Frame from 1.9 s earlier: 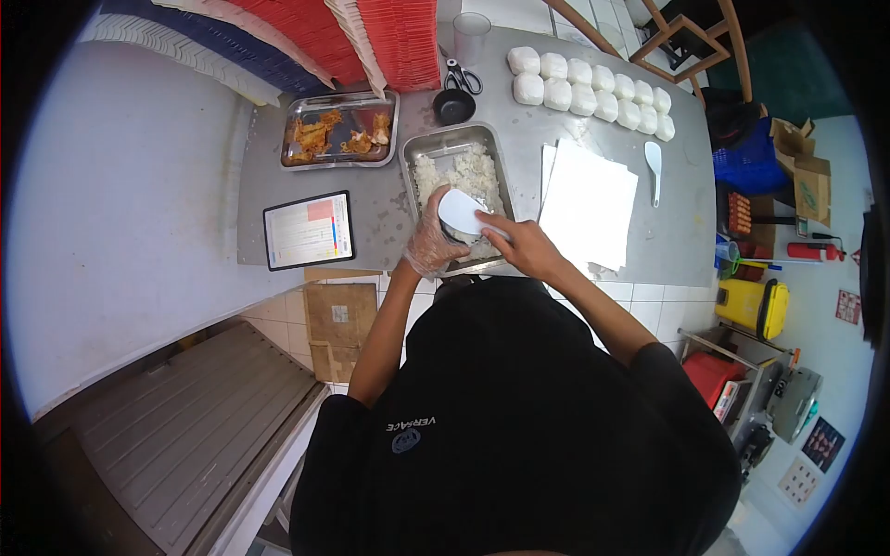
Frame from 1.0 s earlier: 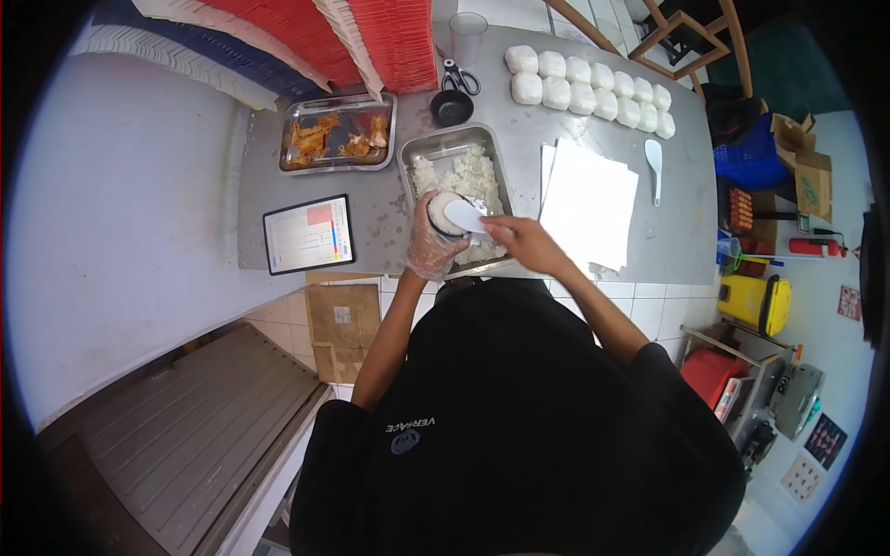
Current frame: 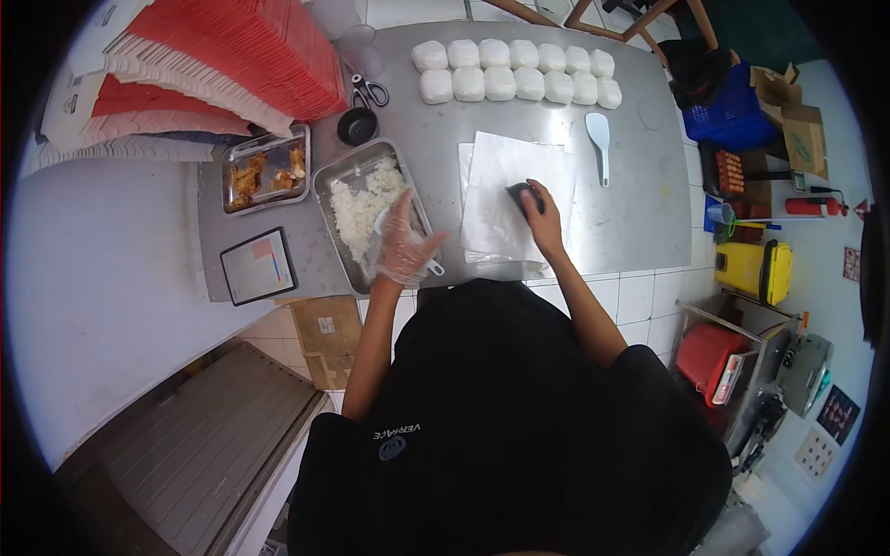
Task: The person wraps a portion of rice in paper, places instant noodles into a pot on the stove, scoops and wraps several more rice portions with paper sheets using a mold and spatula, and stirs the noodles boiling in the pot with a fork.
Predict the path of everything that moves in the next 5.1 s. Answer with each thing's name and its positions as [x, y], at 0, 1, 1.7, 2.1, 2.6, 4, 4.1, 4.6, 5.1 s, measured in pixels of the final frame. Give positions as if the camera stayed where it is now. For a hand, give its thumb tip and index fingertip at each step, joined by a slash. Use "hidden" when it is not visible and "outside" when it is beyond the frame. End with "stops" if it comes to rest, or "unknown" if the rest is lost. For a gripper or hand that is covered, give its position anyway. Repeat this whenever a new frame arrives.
small black bowl mold: [524, 199] [597, 194] [607, 193] stops
molded rice portion: [397, 225] [543, 192] [543, 192] [543, 192] [543, 192] [530, 184] [530, 184] [531, 184] [539, 188]
white wrapping paper sheet: [515, 197] [519, 192] [521, 177] [517, 170] [524, 173] [510, 169] [512, 169] [532, 189] [524, 188]
left hand: [449, 236]/[413, 191] [476, 220]/[469, 224] [503, 207]/[490, 195] [494, 193]/[485, 194] [537, 219]/[522, 186] [518, 207]/[525, 194] [521, 201]/[526, 182] [518, 192]/[516, 189] [505, 208]/[508, 194]
right hand: [519, 198]/[522, 182] [582, 222]/[602, 198] [551, 202]/[551, 198] [547, 191]/[548, 187] [553, 193]/[556, 186] [537, 154]/[540, 146] [547, 163]/[542, 158] [569, 188]/[564, 187] [546, 215]/[545, 210]

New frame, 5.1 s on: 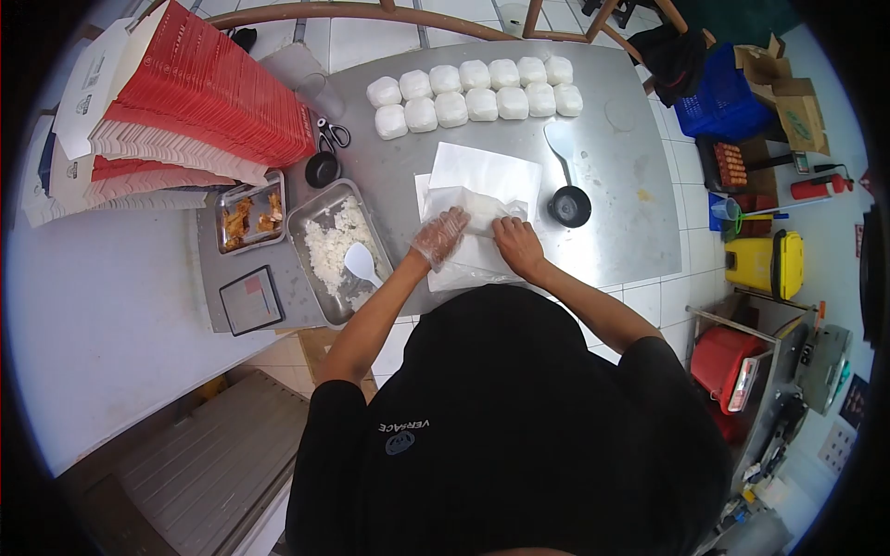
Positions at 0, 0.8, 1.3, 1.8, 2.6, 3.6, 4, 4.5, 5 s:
small black bowl mold: [569, 207] [569, 207] [569, 207] [569, 207] [569, 207] [569, 207] [569, 207] [407, 251] [302, 287]
white rice paddle: [364, 265] [364, 265] [364, 265] [364, 265] [364, 265] [364, 265] [364, 265] [364, 265] [349, 242]
molded rice portion: [480, 213] [480, 207] [477, 210] [478, 207] [477, 210] [592, 105] stops
white wrapping paper sheet: [480, 213] [479, 207] [477, 210] [478, 207] [477, 210] [592, 105] stops
white wrapping paper sheet: [485, 188] [485, 188] [485, 188] [485, 188] [485, 188] [488, 190] [490, 197] [493, 205] [493, 205]
left hand: [462, 235]/[464, 220] [455, 203]/[446, 197] [456, 206]/[453, 203] [462, 205]/[456, 199] [453, 183]/[476, 183] [429, 191]/[438, 196] [449, 205]/[448, 201] [423, 275]/[379, 230] [325, 283]/[285, 288]
right hand: [502, 238]/[502, 232] [502, 213]/[509, 202] [501, 212]/[500, 204] [495, 224]/[503, 193] [497, 182]/[482, 186] [597, 101]/[602, 105] [591, 171]/[608, 166] [421, 240]/[427, 235] [359, 257]/[364, 240]

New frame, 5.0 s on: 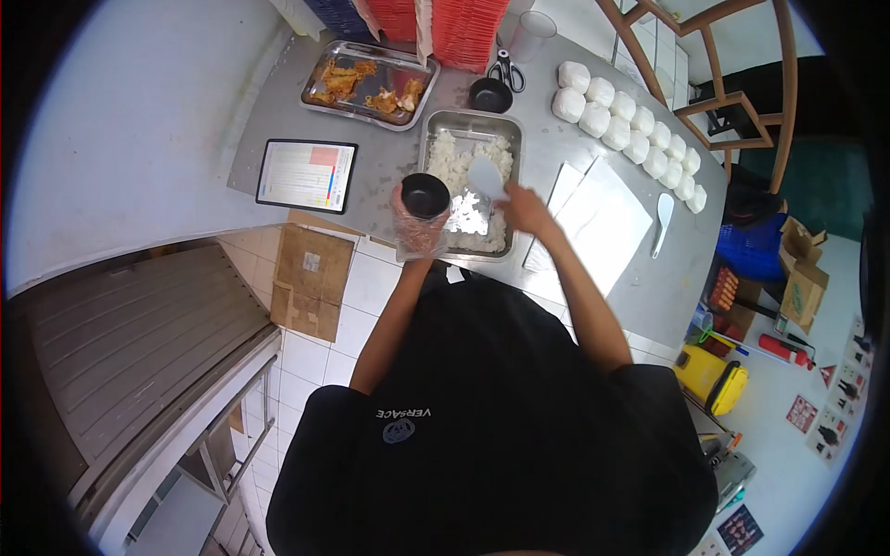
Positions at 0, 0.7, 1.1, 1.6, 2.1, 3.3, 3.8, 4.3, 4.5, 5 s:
small black bowl mold: [424, 197] [424, 194] [422, 192] [425, 191] [454, 201] [442, 187] [446, 204] [428, 203] [456, 202] [433, 202]
white rice paddle: [491, 182] [492, 171] [482, 214] [463, 229] [507, 205] [523, 195] [471, 234] [488, 224] [482, 216] [470, 205]
molded rice portion: hidden hidden hidden hidden hidden [443, 185] [446, 203] [430, 202] [459, 201] [436, 201]
left hand: [449, 207]/[397, 185] [448, 208]/[398, 181] [447, 202]/[396, 178] [451, 203]/[404, 174] [459, 220]/[448, 171] [458, 211]/[431, 165] [464, 223]/[426, 184] [439, 225]/[419, 178] [454, 223]/[449, 175] [451, 222]/[420, 180]
right hand: [496, 203]/[505, 190] [511, 176]/[516, 173] [499, 221]/[503, 222] [470, 228]/[478, 241] [515, 213]/[515, 221] [536, 209]/[537, 211] [480, 238]/[486, 238] [503, 231]/[502, 241] [495, 234]/[499, 232] [485, 215]/[490, 214]

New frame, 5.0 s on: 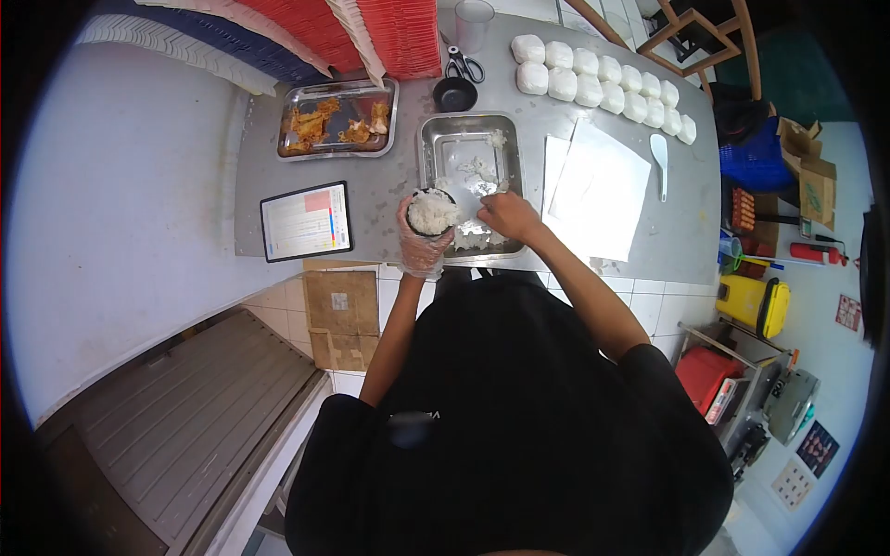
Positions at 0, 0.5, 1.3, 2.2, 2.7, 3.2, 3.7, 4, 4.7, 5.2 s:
small black bowl mold: [431, 214] [433, 219] [473, 199] [471, 217] [469, 218] [577, 209] [649, 191] [695, 200] [716, 225] [716, 225]
white rice paddle: [469, 206] [484, 191] [490, 212] [477, 220] [465, 215] [484, 212] stops
molded rice portion: [432, 213] [434, 219] [468, 199] [465, 217] [460, 219] [552, 208] [624, 195] [656, 190] stops
left hand: [454, 229]/[412, 198] [450, 236]/[411, 200] [489, 225]/[461, 173] [480, 241]/[450, 193] [475, 237]/[440, 195] [553, 239]/[518, 179] [586, 227]/[571, 197] [572, 211]/[552, 192] [569, 221]/[562, 221] [605, 212]/[595, 188]
right hand: [485, 211]/[489, 209] [503, 207]/[501, 209] [511, 229]/[505, 211] [503, 237]/[496, 224] [501, 218]/[493, 212] [562, 199]/[531, 193] [604, 196]/[617, 176] [672, 194]/[676, 188] [649, 237]/[664, 216] [640, 212]/[638, 212]

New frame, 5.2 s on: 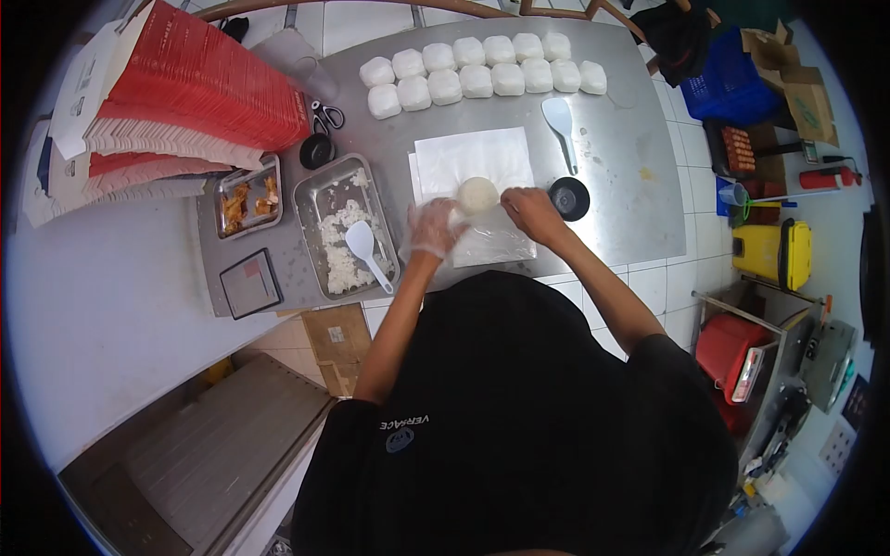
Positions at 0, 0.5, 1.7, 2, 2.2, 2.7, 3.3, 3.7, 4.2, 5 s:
molded rice portion: [477, 195] [477, 195] [477, 195] [477, 195] [477, 195] [477, 195] [474, 173] [473, 174] [472, 170] [477, 180]
left hand: [465, 217]/[446, 196] [463, 200]/[454, 200] [482, 207]/[477, 189] [479, 203]/[478, 185] [479, 201]/[477, 183] [480, 198]/[477, 178] [477, 186]/[473, 182] [478, 188]/[469, 181] [482, 179]/[474, 137] [474, 197]/[478, 191]
right hand: [508, 204]/[509, 204] [506, 190]/[508, 189] [512, 182]/[516, 182] [521, 183]/[526, 185] [520, 180]/[529, 183] [524, 179]/[523, 186] [500, 157]/[523, 164] [507, 166]/[501, 151] [511, 170]/[508, 169] [501, 204]/[497, 192]

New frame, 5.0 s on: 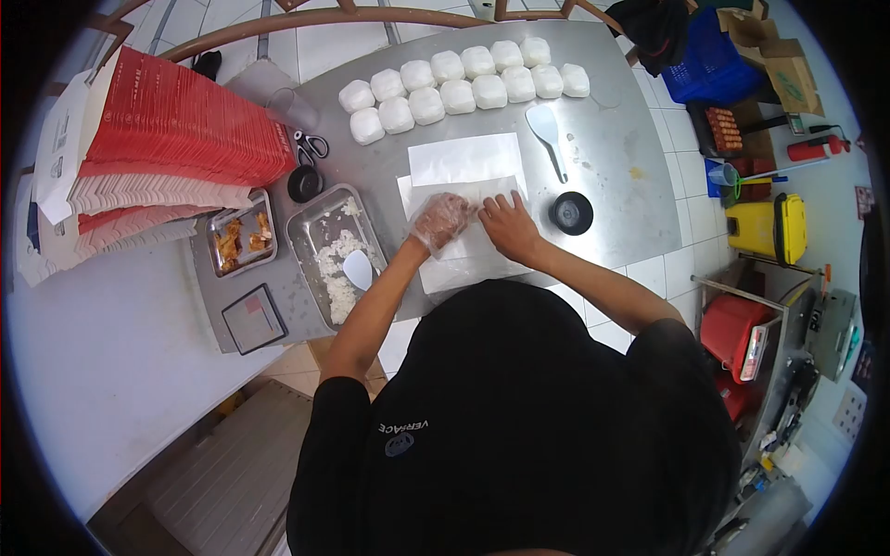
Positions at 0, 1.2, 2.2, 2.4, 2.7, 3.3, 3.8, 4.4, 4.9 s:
white rice paddle: [360, 272] [360, 272] [360, 272] [360, 272] [360, 272] [360, 272] [360, 272] [360, 272] [346, 231]
molded rice portion: [469, 204] [470, 197] [462, 198] [468, 205] [475, 187] [563, 50] stops
white wrapping paper sheet: [469, 202] [470, 197] [462, 198] [468, 205] [475, 187] [563, 49] stops
left hand: [467, 218]/[470, 211] [448, 198]/[442, 195] [444, 192]/[454, 185] [446, 194]/[461, 188] [466, 176]/[457, 169] [392, 211]/[389, 206] [392, 252]/[394, 254] [353, 328]/[338, 331] [358, 329]/[347, 330]
right hand: [495, 223]/[489, 211] [494, 189]/[491, 184] [491, 186]/[483, 192] [489, 179]/[479, 192] [483, 181]/[489, 180] [559, 43]/[582, 45] [599, 116]/[618, 113] [395, 284]/[407, 270] [364, 256]/[360, 244]

